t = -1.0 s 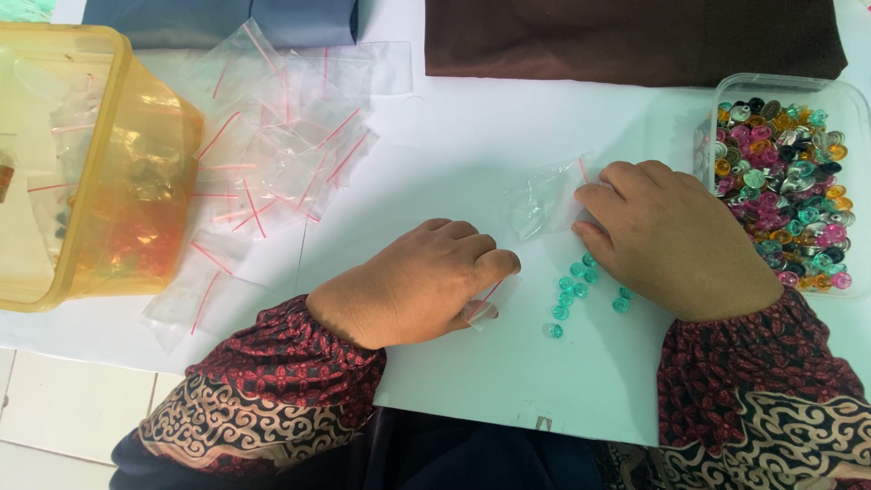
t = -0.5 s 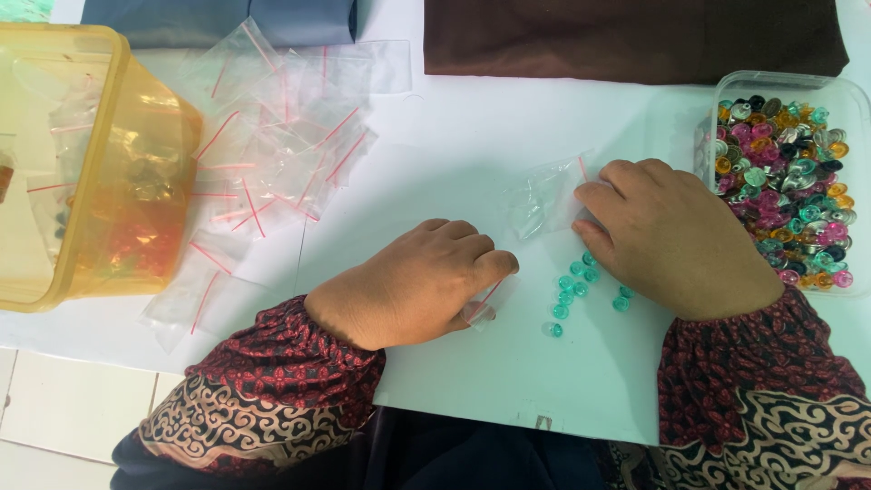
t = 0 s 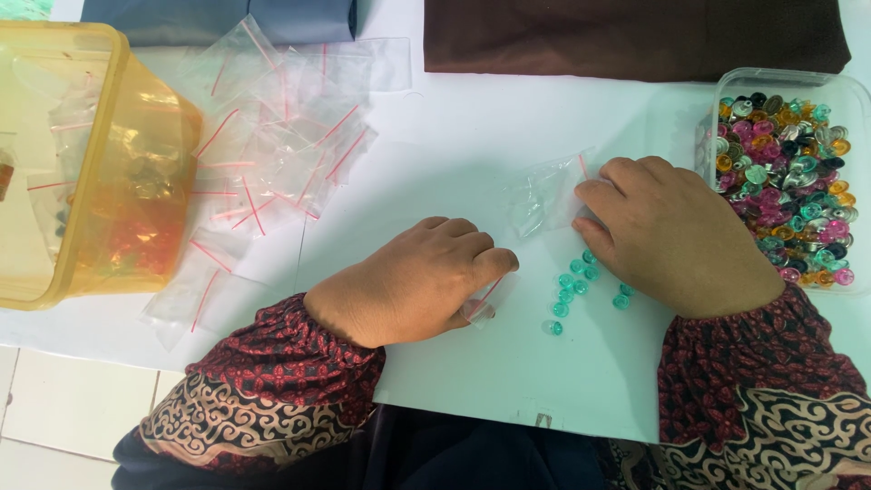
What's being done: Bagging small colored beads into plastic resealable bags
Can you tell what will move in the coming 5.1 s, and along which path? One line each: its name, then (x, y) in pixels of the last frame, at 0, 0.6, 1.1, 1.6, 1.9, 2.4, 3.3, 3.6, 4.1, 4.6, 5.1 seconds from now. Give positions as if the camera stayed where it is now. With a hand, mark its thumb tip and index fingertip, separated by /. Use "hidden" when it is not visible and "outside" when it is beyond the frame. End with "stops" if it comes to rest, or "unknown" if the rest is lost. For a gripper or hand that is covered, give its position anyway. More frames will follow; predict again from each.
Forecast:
right hand: (587, 214)/(597, 205) (588, 215)/(602, 209) (588, 214)/(603, 209) (588, 213)/(604, 210) (587, 213)/(602, 206) (587, 214)/(606, 211) (588, 213)/(607, 213) (586, 214)/(603, 209) (586, 214)/(605, 210) (586, 213)/(603, 209) (581, 220)/(588, 221)

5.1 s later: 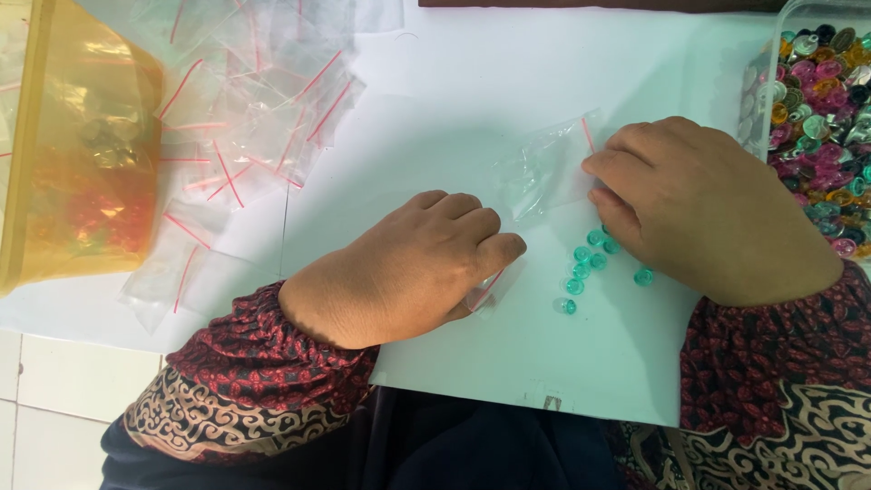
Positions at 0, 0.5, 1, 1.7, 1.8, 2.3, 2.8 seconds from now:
right hand: (603, 186)/(610, 186) (590, 196)/(598, 184) stops

